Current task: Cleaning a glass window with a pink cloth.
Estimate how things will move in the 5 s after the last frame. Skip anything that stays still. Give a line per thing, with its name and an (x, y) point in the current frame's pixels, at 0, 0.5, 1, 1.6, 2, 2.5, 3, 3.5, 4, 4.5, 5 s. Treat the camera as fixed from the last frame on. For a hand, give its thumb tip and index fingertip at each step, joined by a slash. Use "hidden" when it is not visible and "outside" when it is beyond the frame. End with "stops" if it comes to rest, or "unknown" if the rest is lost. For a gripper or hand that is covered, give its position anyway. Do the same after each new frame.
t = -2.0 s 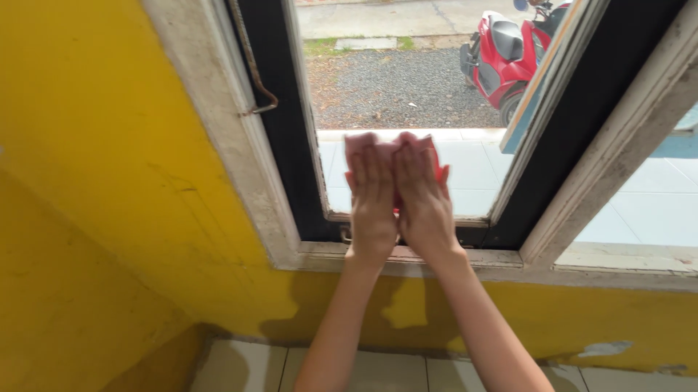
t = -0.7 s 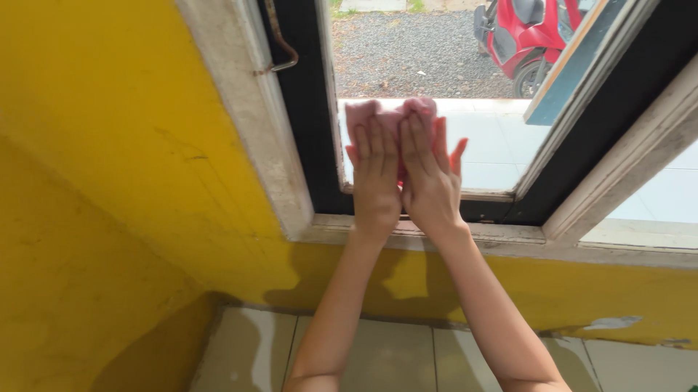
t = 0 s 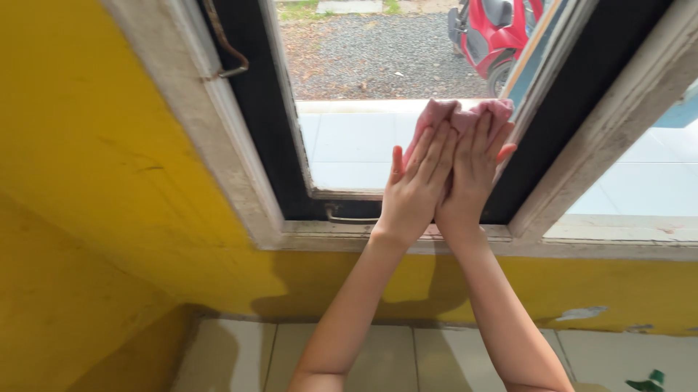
pink cloth: (458, 133) (346, 134) (435, 140) (416, 140) (350, 138) (425, 140) (465, 128) (351, 122) (419, 129) (464, 127) (356, 121)
left hand: (438, 167)/(449, 133) (348, 167)/(339, 135) (432, 167)/(433, 129) (405, 167)/(408, 133) (353, 172)/(341, 136) (421, 160)/(420, 121) (442, 163)/(454, 123) (348, 155)/(343, 118) (419, 161)/(419, 123) (444, 162)/(454, 124) (358, 160)/(349, 122)
right hand: (450, 154)/(470, 121) (354, 165)/(349, 125) (440, 165)/(449, 126) (413, 164)/(424, 125) (359, 171)/(352, 132) (434, 168)/(441, 129) (452, 154)/(475, 115) (362, 155)/(356, 114) (429, 160)/(431, 124) (456, 151)/(484, 115) (367, 158)/(362, 115)

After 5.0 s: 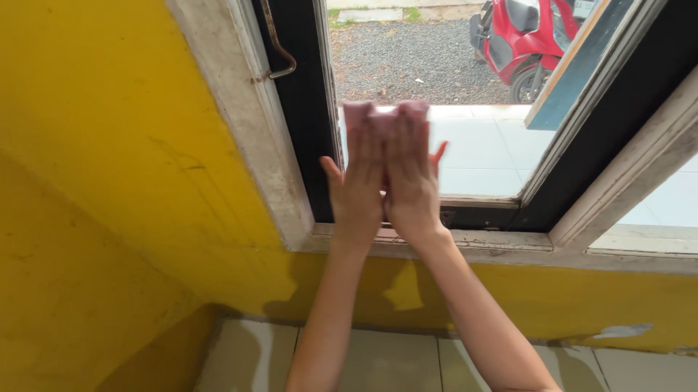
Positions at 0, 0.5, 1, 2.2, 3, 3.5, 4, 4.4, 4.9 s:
pink cloth: (384, 133) (415, 127) (477, 134) (455, 150) (449, 125) (458, 147) (442, 157) (459, 158) (470, 169)
left hand: (385, 170)/(378, 134) (409, 160)/(411, 116) (443, 158)/(449, 132) (435, 144)/(447, 87) (412, 126)/(410, 76) (422, 166)/(402, 124) (430, 164)/(436, 144) (438, 169)/(458, 143) (490, 201)/(475, 138)
right hand: (393, 169)/(391, 128) (433, 159)/(435, 115) (489, 163)/(507, 119) (494, 140)/(494, 124) (493, 94)/(506, 75) (509, 99)/(529, 86) (497, 130)/(514, 104) (460, 189)/(474, 138) (500, 148)/(488, 147)

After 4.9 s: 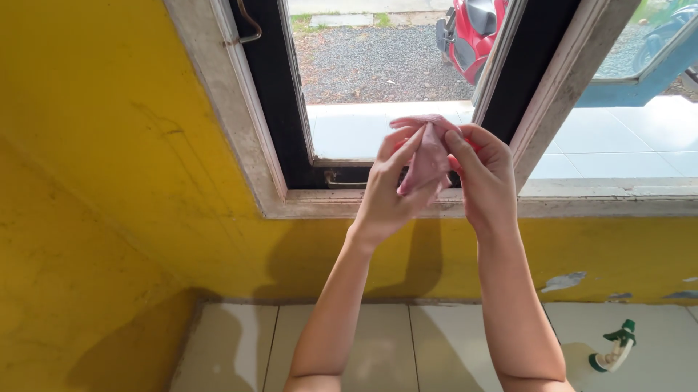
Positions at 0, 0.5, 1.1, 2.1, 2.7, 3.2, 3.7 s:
pink cloth: (425, 155) (425, 161) (413, 160) (411, 154) (423, 186) (413, 205) (420, 191)
left hand: (443, 183)/(428, 125) (344, 135)/(363, 137) (308, 137)/(322, 136) (417, 157)/(376, 95) (418, 169)/(423, 148) (405, 146)/(403, 145) (415, 151)/(418, 133)
right hand: (452, 135)/(442, 135) (512, 115)/(508, 110) (544, 115)/(542, 112) (435, 153)/(440, 143) (455, 144)/(458, 141) (457, 140)/(460, 133) (448, 145)/(455, 118)

